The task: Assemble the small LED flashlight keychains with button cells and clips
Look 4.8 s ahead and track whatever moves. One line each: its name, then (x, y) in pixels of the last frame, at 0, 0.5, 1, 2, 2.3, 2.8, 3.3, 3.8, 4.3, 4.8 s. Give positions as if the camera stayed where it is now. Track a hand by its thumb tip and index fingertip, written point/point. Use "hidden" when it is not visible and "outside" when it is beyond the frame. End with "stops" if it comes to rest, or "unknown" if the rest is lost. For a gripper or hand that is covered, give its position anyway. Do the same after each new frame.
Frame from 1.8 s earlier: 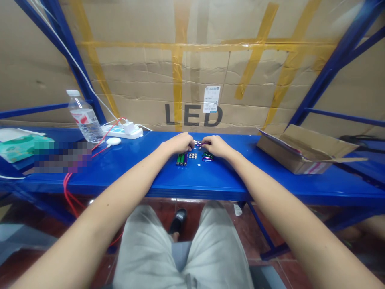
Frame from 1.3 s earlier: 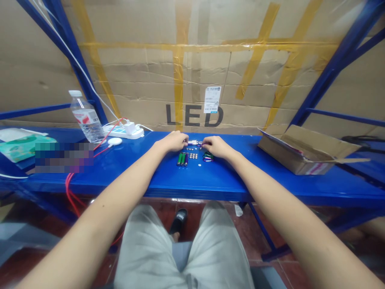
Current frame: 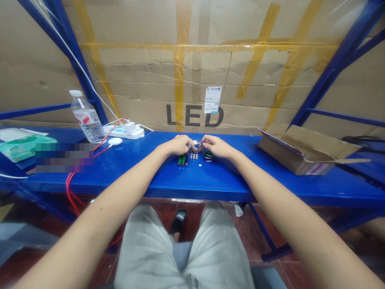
purple flashlight barrel: (188, 146) (188, 146) (184, 150) (176, 159) stops
purple carabiner clip: (203, 143) (203, 142) (207, 139) (207, 140) (206, 140) (202, 142) (201, 141) (202, 141) (203, 139) (218, 143)
left hand: (185, 148)/(195, 151) (186, 146)/(195, 149) (171, 151)/(172, 149) (176, 157)/(180, 155) (178, 147)/(179, 146) (200, 141)/(200, 141) (197, 140)/(200, 140) (197, 142)/(201, 141) (200, 144)/(203, 143) (178, 144)/(179, 143)
right hand: (201, 144)/(202, 145) (201, 144)/(202, 145) (205, 140)/(206, 142) (205, 141)/(205, 143) (202, 141)/(204, 143) (199, 141)/(203, 145) (201, 143)/(193, 137) (202, 142)/(194, 139) (202, 144)/(198, 137) (218, 145)/(216, 143)

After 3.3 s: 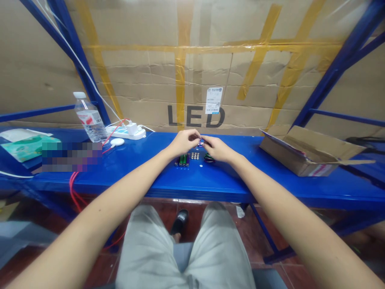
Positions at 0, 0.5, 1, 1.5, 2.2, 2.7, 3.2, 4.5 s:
purple carabiner clip: (202, 141) (203, 142) (204, 140) (219, 143) (217, 149) (216, 150) (215, 152) (212, 153)
left hand: (198, 141)/(201, 140) (198, 142)/(202, 142) (201, 144)/(204, 143) (179, 145)/(180, 144) (176, 150)/(177, 152) (177, 152)/(180, 154) (177, 152)/(179, 152) (180, 150)/(182, 153)
right hand: (202, 144)/(194, 138) (203, 143)/(195, 139) (203, 145)/(199, 138) (219, 146)/(217, 144) (217, 149)/(217, 149) (216, 150)/(216, 150) (215, 150)/(215, 150) (212, 150)/(211, 151)

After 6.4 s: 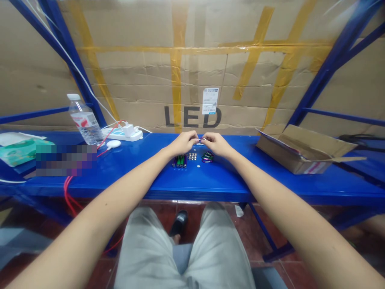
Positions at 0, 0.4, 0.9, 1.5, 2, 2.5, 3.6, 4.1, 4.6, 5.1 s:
blue flashlight barrel: (196, 142) (191, 142) (188, 146) (183, 141) (186, 146) (188, 146) (168, 139) (165, 157) (165, 159) (169, 160)
left hand: (198, 140)/(197, 143) (193, 144)/(194, 146) (188, 148)/(190, 149) (183, 143)/(187, 144) (182, 148)/(193, 149) (184, 149)/(195, 152) (170, 145)/(173, 142) (166, 155)/(168, 155) (167, 157)/(168, 155) (170, 158)/(172, 157)

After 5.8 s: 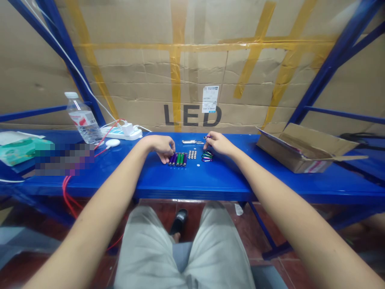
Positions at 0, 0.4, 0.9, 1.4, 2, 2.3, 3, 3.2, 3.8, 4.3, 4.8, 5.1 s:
blue carabiner clip: (208, 137) (208, 138) (208, 139) (208, 138) (208, 139) (206, 139) (199, 139) (200, 139) (200, 142) (212, 146) (216, 149) (216, 149)
left hand: (171, 157)/(175, 155) (168, 156)/(174, 155) (171, 158)/(175, 155) (173, 158)/(176, 155) (171, 158)/(175, 156) (181, 139)/(182, 138) (194, 139)/(195, 138) (195, 139)/(196, 138) (195, 139)/(196, 139) (172, 141)/(174, 140) (170, 150)/(172, 150) (170, 151)/(172, 153)
right hand: (206, 139)/(206, 141) (206, 140)/(206, 141) (206, 140)/(206, 142) (206, 141)/(206, 142) (205, 141)/(206, 142) (202, 140)/(203, 142) (198, 139)/(202, 136) (198, 137)/(202, 137) (199, 143)/(199, 144) (214, 142)/(212, 145) (218, 146)/(218, 147) (220, 147)/(217, 147)

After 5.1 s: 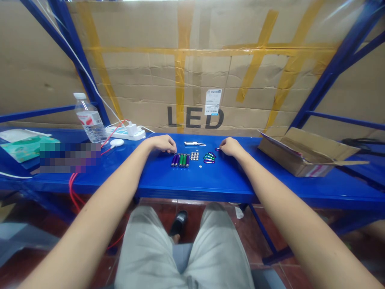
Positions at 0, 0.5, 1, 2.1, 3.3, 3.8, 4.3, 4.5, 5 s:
silver flashlight barrel: (191, 144) (191, 144) (191, 144) (192, 142) (201, 139) (200, 142) (198, 142) (198, 143) (195, 142)
silver carabiner clip with end cap: (202, 144) (202, 144) (202, 144) (202, 144) (208, 139) stops
left hand: (173, 152)/(175, 153) (173, 152)/(176, 154) (173, 147)/(173, 148) (190, 141)/(192, 142) (204, 140)/(206, 138) (202, 142)/(203, 143) (202, 140)/(199, 146) (203, 140)/(199, 146) (199, 143)/(199, 146)
right hand: (222, 149)/(219, 149) (222, 149)/(219, 149) (218, 149)/(214, 149) (215, 147)/(212, 148) (205, 142)/(206, 143) (204, 142)/(209, 148) (205, 141)/(205, 146) (205, 141)/(203, 145) (207, 139)/(206, 142)

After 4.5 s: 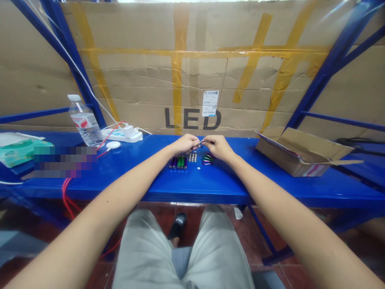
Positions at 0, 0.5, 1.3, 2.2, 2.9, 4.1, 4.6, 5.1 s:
silver flashlight barrel: (196, 144) (193, 144) (189, 146) (189, 146) (186, 144) (185, 142) (164, 156) (166, 162)
silver carabiner clip with end cap: (203, 142) (205, 140) (207, 141) (202, 145) (201, 143) (204, 140) (212, 138) (213, 138)
left hand: (200, 142)/(197, 147) (196, 144)/(196, 147) (187, 148)/(189, 150) (186, 147)/(194, 151) (183, 145)/(192, 148) (184, 145)/(191, 146) (164, 155)/(164, 154) (167, 159)/(169, 159)
right hand: (203, 143)/(201, 147) (205, 140)/(204, 144) (206, 142)/(206, 145) (203, 146)/(202, 149) (202, 144)/(200, 147) (204, 143)/(203, 147) (212, 140)/(211, 145) (212, 140)/(212, 146)

